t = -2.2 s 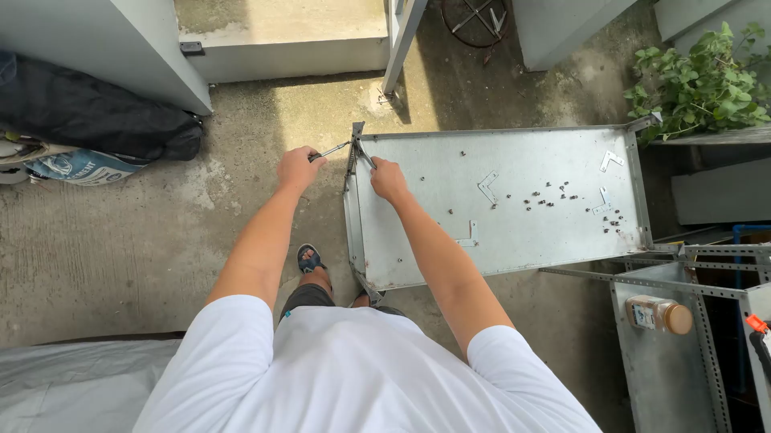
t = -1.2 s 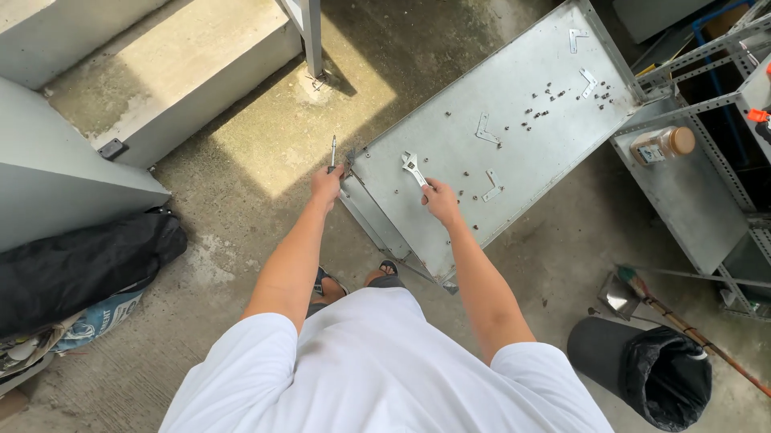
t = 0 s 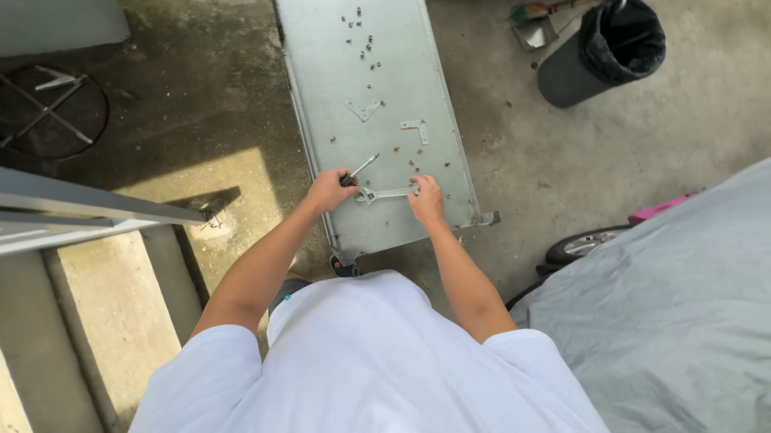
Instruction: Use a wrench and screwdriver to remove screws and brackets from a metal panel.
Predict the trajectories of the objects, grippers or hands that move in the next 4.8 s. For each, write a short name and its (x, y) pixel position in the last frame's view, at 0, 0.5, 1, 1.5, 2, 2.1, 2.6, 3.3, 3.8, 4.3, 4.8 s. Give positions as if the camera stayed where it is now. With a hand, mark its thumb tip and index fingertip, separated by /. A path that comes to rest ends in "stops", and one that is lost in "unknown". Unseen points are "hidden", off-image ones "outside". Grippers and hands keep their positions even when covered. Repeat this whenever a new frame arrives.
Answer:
black-handled screwdriver: (358, 171) (419, 142) (428, 122) (434, 94) (437, 131) (439, 138) (424, 178) (354, 199) (368, 199) stops
silver adjustable wrench: (387, 194) (387, 194) (387, 194) (410, 162) (440, 187) (425, 161) (406, 147) (384, 179) (387, 178) (390, 179) (386, 185)
left hand: (357, 191)/(354, 185) (404, 151)/(407, 145) (415, 131)/(416, 126) (427, 95)/(423, 92) (434, 127)/(434, 137) (437, 134)/(437, 145) (431, 144)/(434, 154) (391, 164)/(389, 168) (394, 172)/(394, 168) (402, 160)/(401, 169) (395, 165)/(392, 163)
right hand: (410, 192)/(412, 179) (416, 193)/(422, 189) (412, 164)/(414, 156) (423, 153)/(421, 152) (431, 170)/(449, 176) (417, 150)/(432, 156) (418, 167)/(421, 168) (352, 194)/(346, 202) (365, 195)/(359, 202) stops

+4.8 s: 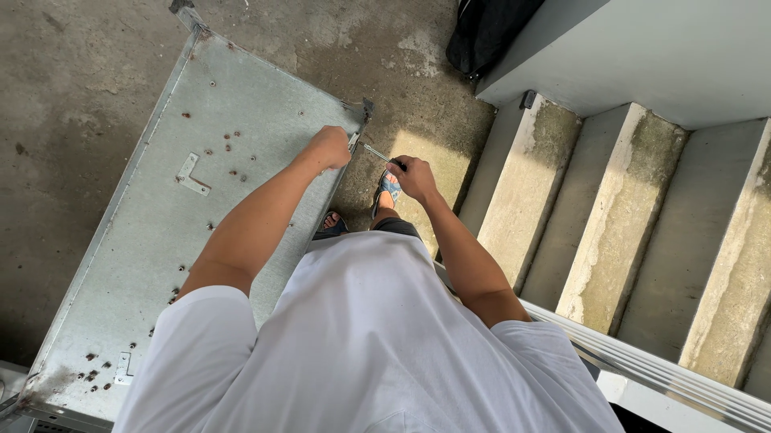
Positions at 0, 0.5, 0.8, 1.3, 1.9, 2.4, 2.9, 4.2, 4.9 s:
silver adjustable wrench: (348, 144) (346, 149) (342, 159) (349, 158) hidden hidden hidden (346, 148) (339, 151)
left hand: (333, 159)/(332, 163) (338, 163)/(341, 153) (338, 176)/(345, 164) (335, 175)/(335, 174) (330, 159)/(331, 158) (329, 155)/(330, 155) (329, 152)/(331, 153) (325, 151)/(326, 156) (323, 154)/(322, 158)
right hand: (387, 166)/(393, 165) (390, 161)/(387, 173) (388, 165)/(389, 168) (383, 172)/(383, 175) (386, 170)/(383, 172) (384, 167)/(379, 185) (390, 162)/(383, 179) (383, 170)/(385, 171) (384, 166)/(379, 181)

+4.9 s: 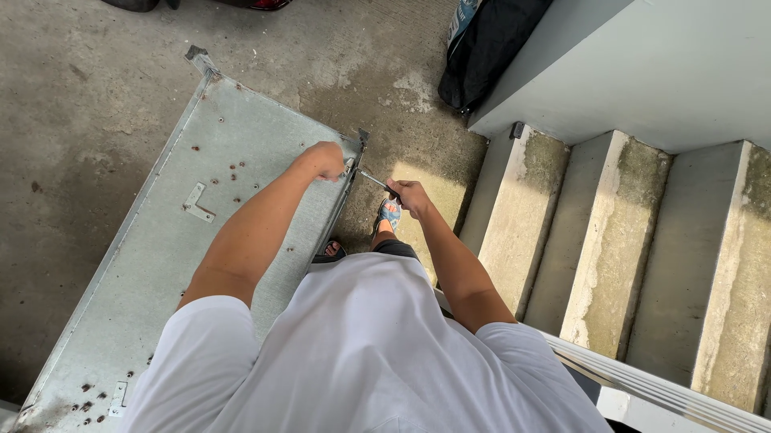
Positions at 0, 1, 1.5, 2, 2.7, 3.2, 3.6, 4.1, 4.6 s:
left hand: (328, 175)/(328, 179) (327, 177)/(329, 182) (328, 180)/(327, 183) (325, 180)/(325, 187) (342, 185)/(343, 182) (336, 183)/(340, 180) (334, 183)/(338, 181) (333, 184)/(339, 180) (331, 177)/(334, 175)
right hand: (387, 180)/(384, 195) (387, 180)/(388, 197) (382, 185)/(379, 197) (380, 192)/(384, 184) (390, 185)/(384, 195) (388, 192)/(385, 191) (390, 195)/(387, 192) (382, 195)/(381, 187) (387, 185)/(382, 199)

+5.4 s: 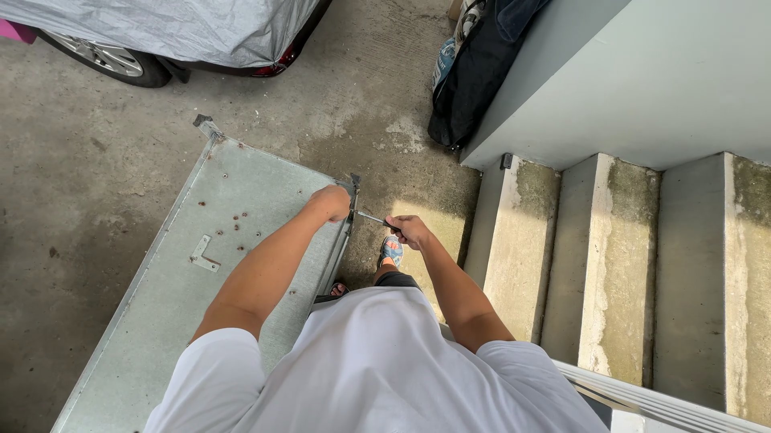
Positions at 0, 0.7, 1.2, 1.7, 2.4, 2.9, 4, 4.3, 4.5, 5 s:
black-handled screwdriver: (382, 221) (381, 223) (378, 221) (381, 228) (397, 217) (393, 207) (420, 182) (440, 199) (444, 211) (431, 239)
silver adjustable wrench: hidden (347, 204) (343, 203) (332, 219) (351, 243) (366, 239) (360, 247) (351, 247) (374, 237) (384, 238)
left hand: (327, 215)/(329, 214) (325, 214)/(326, 213) (322, 212)/(322, 211) (330, 225)/(330, 223) (347, 258)/(347, 251) (361, 255)/(358, 248) (367, 265)/(358, 266) (359, 258)/(348, 261) (382, 246)/(372, 254) (391, 247)/(385, 251)
right hand: (385, 217)/(388, 228) (384, 218)/(380, 235) (379, 220)/(380, 231) (382, 234)/(382, 226) (388, 222)/(382, 215) (380, 212)/(381, 210) (415, 201)/(413, 189) (433, 214)/(429, 208) (437, 218)/(433, 216) (427, 249)/(428, 250)

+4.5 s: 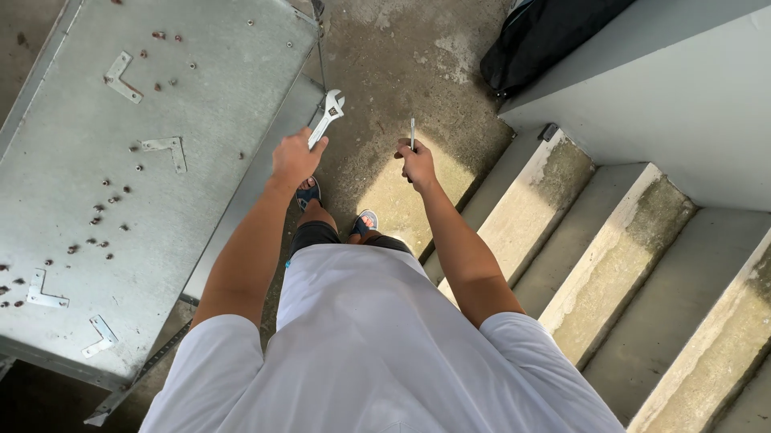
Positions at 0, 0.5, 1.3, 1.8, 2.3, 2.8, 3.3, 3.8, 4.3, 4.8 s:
black-handled screwdriver: (412, 142) (389, 171) (372, 183) (409, 162) (383, 97) (369, 114) (370, 99) (377, 90) (384, 89) (383, 93)
silver adjustable wrench: (322, 125) (342, 143) (406, 144) (412, 147) (357, 113) (309, 78) (313, 86) (324, 86) (331, 84) (334, 76)
left hand: (326, 140)/(311, 144) (343, 155)/(336, 157) (397, 153)/(394, 147) (405, 156)/(402, 153) (360, 139)/(352, 136) (302, 92)/(294, 98) (304, 99)/(297, 101) (314, 101)/(306, 105) (325, 104)/(316, 107) (322, 88)/(316, 91)
right hand: (400, 144)/(398, 142) (379, 178)/(380, 180) (371, 189)/(378, 183) (399, 161)/(402, 165) (359, 96)/(362, 92) (364, 120)/(363, 108) (368, 108)/(370, 99) (375, 98)/(374, 93) (390, 78)/(371, 93) (390, 82)/(374, 99)

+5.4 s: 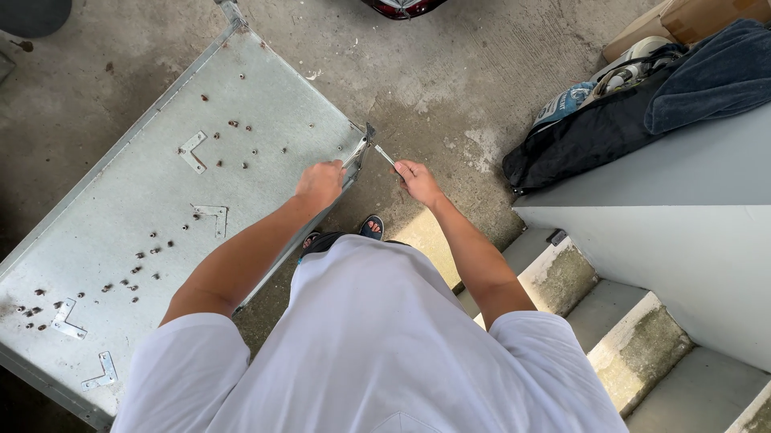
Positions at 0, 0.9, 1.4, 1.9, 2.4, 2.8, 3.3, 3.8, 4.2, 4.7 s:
black-handled screwdriver: (392, 162) (394, 176) (394, 169) (393, 167) (398, 173) (398, 167) (402, 177) (405, 172) stops
right hand: (396, 164)/(390, 174) (398, 173)/(387, 183) (395, 173)/(399, 188) (393, 173)/(396, 182) (396, 172)/(394, 179) (395, 174)/(397, 166) (408, 169)/(398, 188) (408, 172)/(407, 183) (407, 172)/(410, 180) (406, 176)/(411, 178)

